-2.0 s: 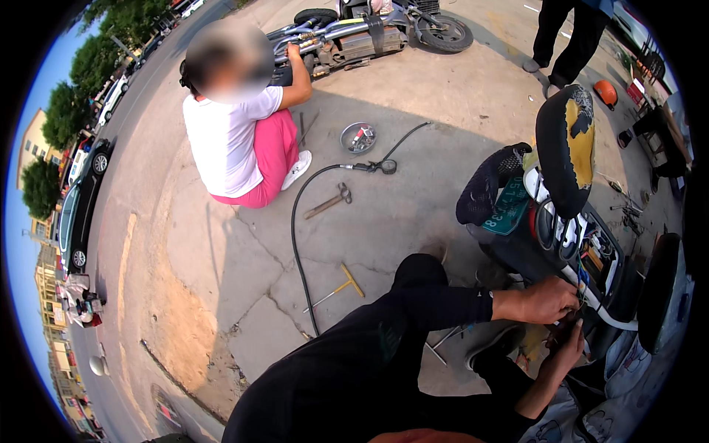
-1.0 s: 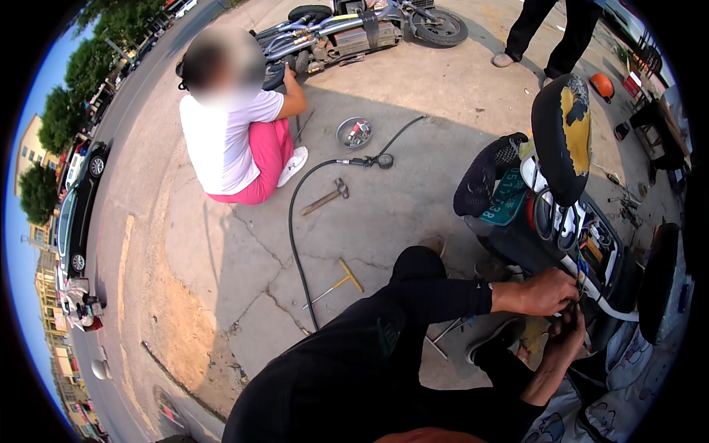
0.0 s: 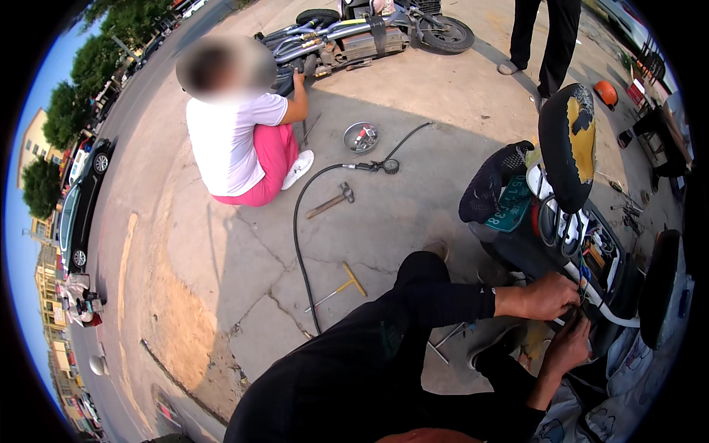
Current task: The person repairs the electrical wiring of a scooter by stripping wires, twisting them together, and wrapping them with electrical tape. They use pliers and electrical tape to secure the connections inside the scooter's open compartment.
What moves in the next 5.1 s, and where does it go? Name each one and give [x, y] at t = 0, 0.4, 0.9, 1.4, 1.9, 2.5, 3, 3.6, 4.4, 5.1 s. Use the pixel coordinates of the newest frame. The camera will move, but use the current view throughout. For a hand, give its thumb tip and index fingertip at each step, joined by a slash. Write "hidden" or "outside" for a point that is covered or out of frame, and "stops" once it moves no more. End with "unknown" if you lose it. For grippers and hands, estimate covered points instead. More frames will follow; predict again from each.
roll of blue electrical tape: hidden hidden hidden hidden hidden hidden hidden [565, 394] [531, 371] [499, 372]
left hand: [566, 309]/[574, 305] [568, 310]/[575, 306] [566, 303]/[573, 299] [560, 304]/[567, 301] [563, 305]/[569, 300] [557, 311]/[573, 274] [468, 361]/[485, 347] [549, 418]/[574, 405] [517, 393]/[528, 383] [489, 398]/[504, 384]
right hand: [576, 316]/[581, 310] [575, 321]/[584, 307] [570, 322]/[581, 314] [574, 301]/[568, 298] [581, 299]/[569, 299] [602, 357]/[611, 353] unknown

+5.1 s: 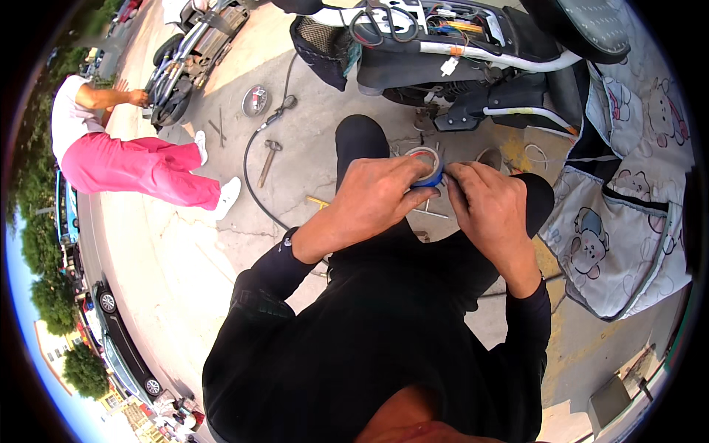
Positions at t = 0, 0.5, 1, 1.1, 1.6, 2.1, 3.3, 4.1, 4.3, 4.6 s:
roll of blue electrical tape: [423, 167] [418, 178] [395, 204] [398, 212] [422, 182] [427, 164] [565, 105] outside stops
strip of blue tape: hidden hidden [426, 190] [432, 192] hidden hidden hidden [497, 162] [465, 181] [434, 115]
left hand: [429, 196]/[426, 171] [422, 206]/[412, 182] [399, 227]/[394, 212] [396, 231]/[391, 218] [410, 180]/[416, 183] [425, 150]/[429, 163] [566, 124]/[563, 91] [488, 143]/[516, 115] [438, 181]/[462, 156] [423, 120]/[421, 109]
right hand: [450, 183]/[454, 172] [435, 179]/[434, 177] [439, 192]/[447, 190] [451, 188]/[455, 186] [479, 172]/[474, 159] [439, 184]/[446, 169] [598, 139]/[597, 135] [503, 153]/[484, 107] [464, 168]/[416, 136] [444, 108]/[403, 89]

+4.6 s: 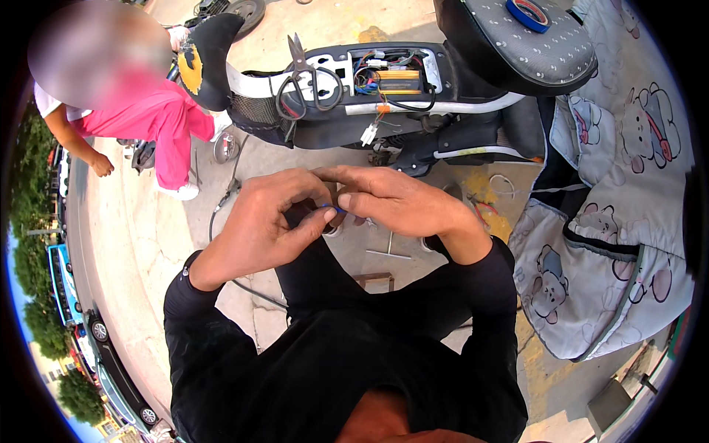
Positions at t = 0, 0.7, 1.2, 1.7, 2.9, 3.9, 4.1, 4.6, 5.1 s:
thin wires with white connector: [372, 130] [377, 114] [369, 119] [371, 121] [367, 123] [373, 118] [374, 117] stops
strip of blue tape: [336, 209] [435, 122] [392, 128] [369, 138] [378, 142] [373, 126] [374, 124] [373, 124] [369, 119]
left hand: [326, 215]/[323, 205] [382, 123]/[371, 110] [354, 127]/[356, 120] [356, 131]/[362, 123] [363, 132]/[360, 125] [365, 131]/[363, 123] [365, 127]/[364, 123] [365, 124]/[367, 114] [363, 124]/[363, 114]
right hand: [338, 207]/[309, 183] [432, 108]/[426, 111] [389, 122]/[385, 125] [376, 138]/[377, 137] [370, 125]/[363, 127] [373, 124]/[364, 130] [373, 126]/[369, 129] [378, 127]/[380, 121] [376, 123]/[378, 119]

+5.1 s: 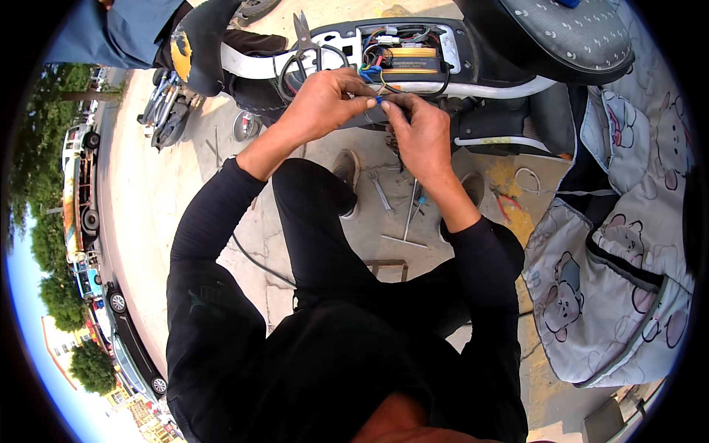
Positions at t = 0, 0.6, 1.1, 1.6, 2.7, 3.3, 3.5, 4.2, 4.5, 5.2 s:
thin wires with white connector: [382, 92] [380, 87] [381, 92] [396, 88] [387, 92] [384, 94] [383, 92] [385, 95] [393, 96] [397, 94]
left hand: [371, 105]/[373, 95] [376, 102]/[367, 97] [379, 106]/[371, 100] [393, 123]/[387, 112] [384, 126]/[390, 113] [376, 110]/[371, 106] [378, 117]/[375, 114] [377, 115]/[374, 110] [388, 130]/[388, 121] [391, 116]/[387, 110]
right hand: [386, 104]/[389, 100] [385, 100]/[386, 100] [388, 101]/[386, 103] [405, 94]/[398, 96] [390, 96]/[385, 100] [386, 102]/[385, 109] [386, 98]/[382, 111] [386, 103]/[386, 112] [398, 98]/[397, 112] [401, 101]/[397, 105]

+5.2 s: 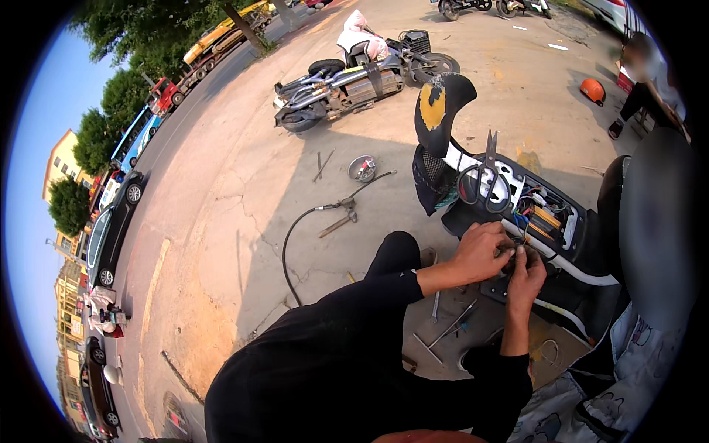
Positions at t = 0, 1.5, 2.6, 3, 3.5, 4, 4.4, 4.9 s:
thin wires with white connector: [521, 240] [517, 242] [514, 242] [511, 240] [511, 243] [509, 246] [511, 260] [517, 265]
right hand: [520, 247]/[514, 246] [513, 252]/[507, 251] [522, 252]/[511, 248] [507, 247]/[501, 250] [510, 254]/[509, 254] [507, 259]/[499, 255] [514, 264]/[509, 258] [535, 279]/[545, 268]

